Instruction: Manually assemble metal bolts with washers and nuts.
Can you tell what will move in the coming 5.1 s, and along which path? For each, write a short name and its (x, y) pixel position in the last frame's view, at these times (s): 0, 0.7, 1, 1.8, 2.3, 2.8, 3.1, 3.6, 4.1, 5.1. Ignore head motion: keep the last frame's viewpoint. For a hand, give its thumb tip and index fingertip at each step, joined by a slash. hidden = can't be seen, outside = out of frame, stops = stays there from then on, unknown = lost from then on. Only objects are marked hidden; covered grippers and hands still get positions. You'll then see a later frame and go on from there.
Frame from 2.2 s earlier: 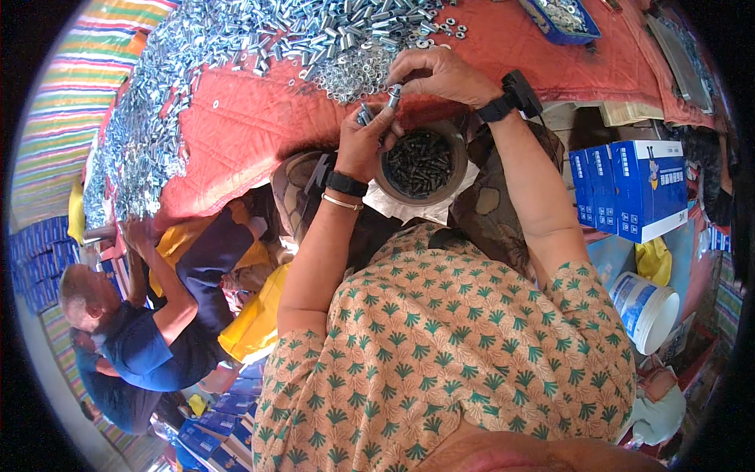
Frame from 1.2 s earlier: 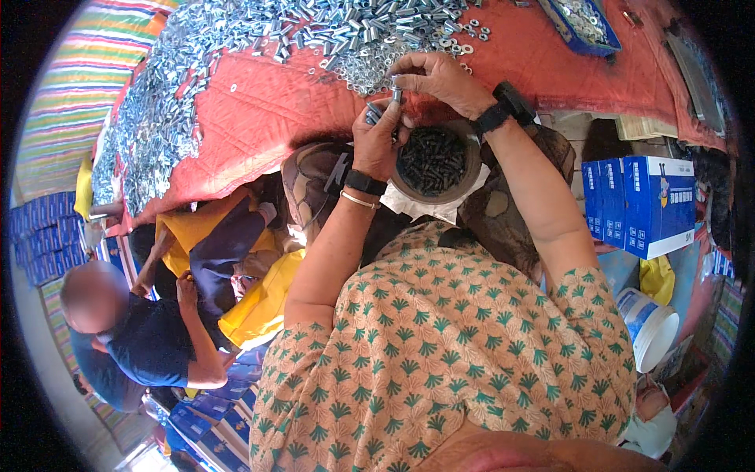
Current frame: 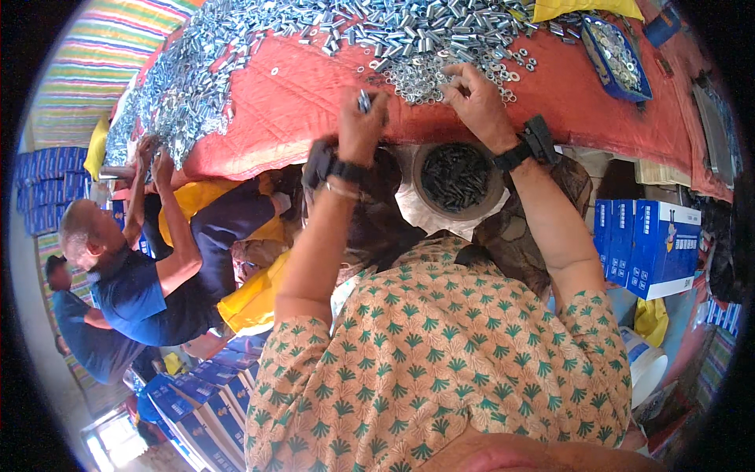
bunch of silver bolts: (363, 101) (381, 89) (378, 95) (374, 108) (375, 110) (382, 104) (404, 108) (410, 102) (430, 105) (410, 103)
silver bolt: hidden hidden (411, 83) (396, 88) (392, 92) (416, 91) (438, 98) (439, 92) (459, 95) (434, 86)
left hand: (385, 97)/(387, 98) (405, 91)/(403, 95) (400, 97)/(404, 100) (399, 106)/(406, 107) (396, 108)/(401, 108) (405, 102)/(408, 100) (426, 107)/(431, 108) (433, 99)/(437, 106) (452, 104)/(453, 110) (433, 94)/(434, 99)
right hand: (443, 86)/(448, 72) (417, 89)/(404, 78) (420, 88)/(415, 79) (404, 78)/(404, 74) (395, 87)/(396, 82) (420, 92)/(419, 86) (442, 101)/(438, 93) (502, 72)/(502, 65) (495, 76)/(495, 74) (455, 85)/(455, 78)

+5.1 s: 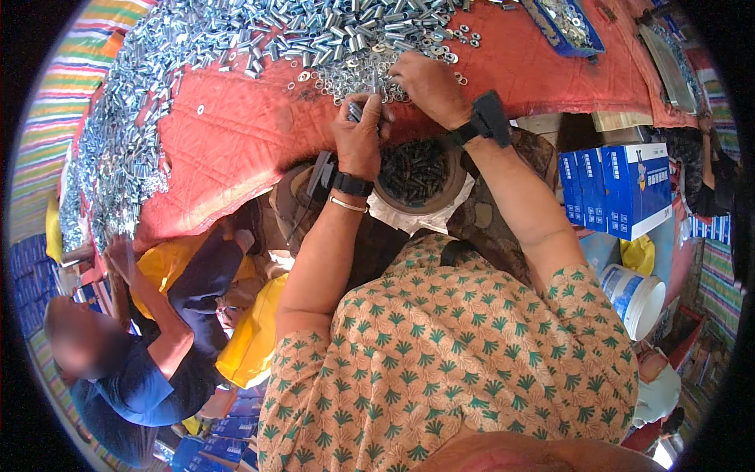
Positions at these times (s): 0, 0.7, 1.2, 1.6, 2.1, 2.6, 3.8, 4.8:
bunch of silver bolts: (354, 111) (365, 111) (370, 106) (371, 106) (375, 105) (376, 113) (378, 164) hidden
silver bolt: (376, 86) (388, 89) (393, 83) (394, 84) (402, 83) (407, 98) (415, 143) hidden
small hex nut: hidden hidden hidden (460, 34) (404, 66) (411, 87) hidden hidden
left hand: (377, 96)/(379, 101) (388, 100)/(391, 105) (392, 94)/(392, 97) (396, 96)/(395, 98) (397, 97)/(399, 102) (403, 111)/(403, 112) (406, 168)/(402, 166) (395, 178)/(397, 175)
right hand: (397, 79)/(395, 71) (401, 78)/(396, 69) (418, 67)/(414, 59) (459, 41)/(463, 36) (410, 72)/(409, 65) (412, 94)/(412, 82) (419, 133)/(411, 125) (415, 160)/(397, 129)

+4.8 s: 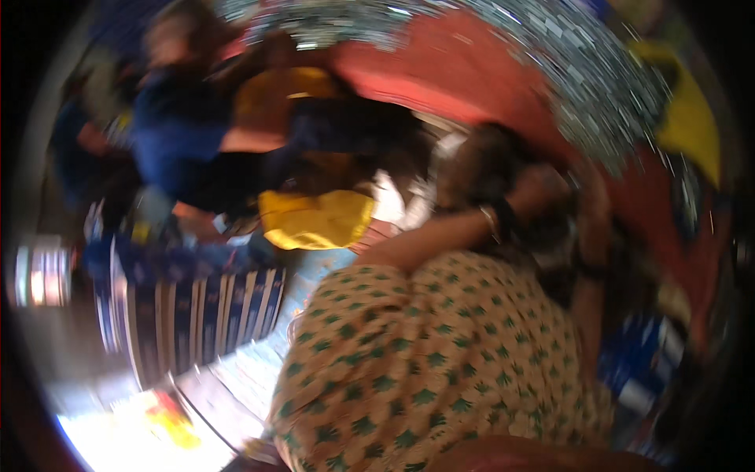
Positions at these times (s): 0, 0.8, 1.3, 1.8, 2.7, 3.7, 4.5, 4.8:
bunch of silver bolts: hidden (526, 179) (490, 132) (491, 133) (506, 137) hidden hidden hidden
handful of flat washers: hidden hidden hidden hidden (700, 211) hidden (607, 137) (607, 137)
left hand: (553, 194)/(554, 193) (541, 185)/(544, 179) (502, 132)/(501, 128) (504, 130)/(503, 126) (518, 138)/(519, 133) (566, 150)/(578, 139) (577, 157)/(589, 151) (575, 149)/(579, 144)
right hand: (583, 189)/(581, 167) (625, 228)/(646, 217) (682, 205)/(693, 197) (682, 194)/(688, 186) (709, 205)/(708, 203) (585, 125)/(585, 119) (598, 154)/(603, 147) (595, 156)/(599, 152)

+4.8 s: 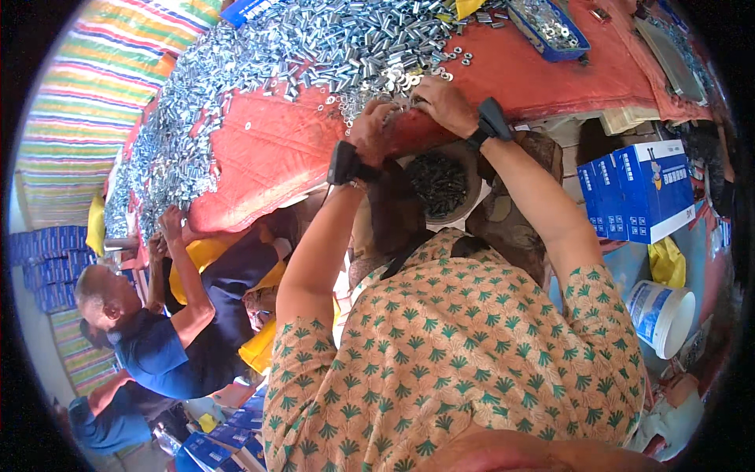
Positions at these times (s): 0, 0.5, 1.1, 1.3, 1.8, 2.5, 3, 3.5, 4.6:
bunch of silver bolts: hidden (357, 147) (373, 136) (382, 137) (384, 147) (376, 149) (383, 143) (396, 143) (412, 126)
silver bolt: hidden hidden (395, 94) (396, 115) (407, 132) (392, 127) (401, 132) (415, 125) (431, 110)
left hand: (395, 117)/(395, 109) (357, 138)/(368, 132) (388, 132)/(394, 129) (399, 135)/(406, 133) (404, 145)/(410, 144) (394, 141)/(398, 142) (404, 136)/(408, 139) (416, 137)/(420, 137) (431, 123)/(434, 124)
right hand: (419, 100)/(419, 93) (370, 67)/(372, 61) (397, 88)/(394, 85) (402, 103)/(396, 100) (409, 138)/(405, 135) (398, 110)/(400, 106) (406, 124)/(404, 118) (453, 90)/(455, 85) (441, 104)/(431, 96)

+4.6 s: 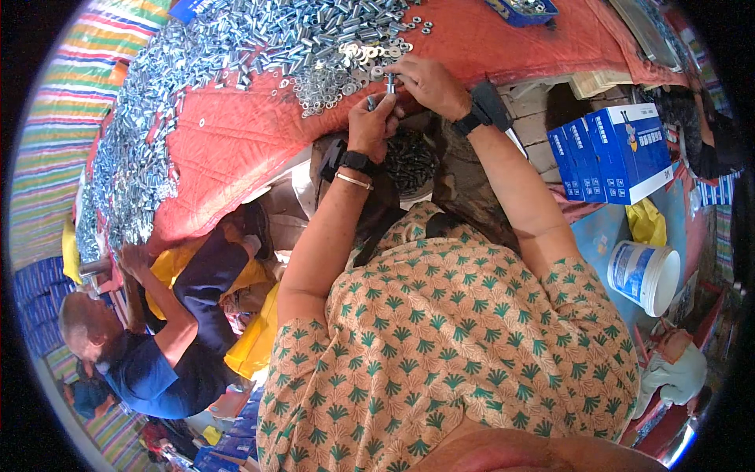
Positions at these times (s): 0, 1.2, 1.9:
bunch of silver bolts: (372, 103) (360, 111) (360, 117)
silver bolt: (390, 84) (378, 89) (382, 103)
small hex nut: hidden (380, 76) (383, 94)
left hand: (392, 97)/(395, 98) (381, 103)/(384, 105) (382, 113)/(383, 112)
right hand: (400, 76)/(389, 68) (385, 80)/(385, 73) (383, 94)/(386, 88)

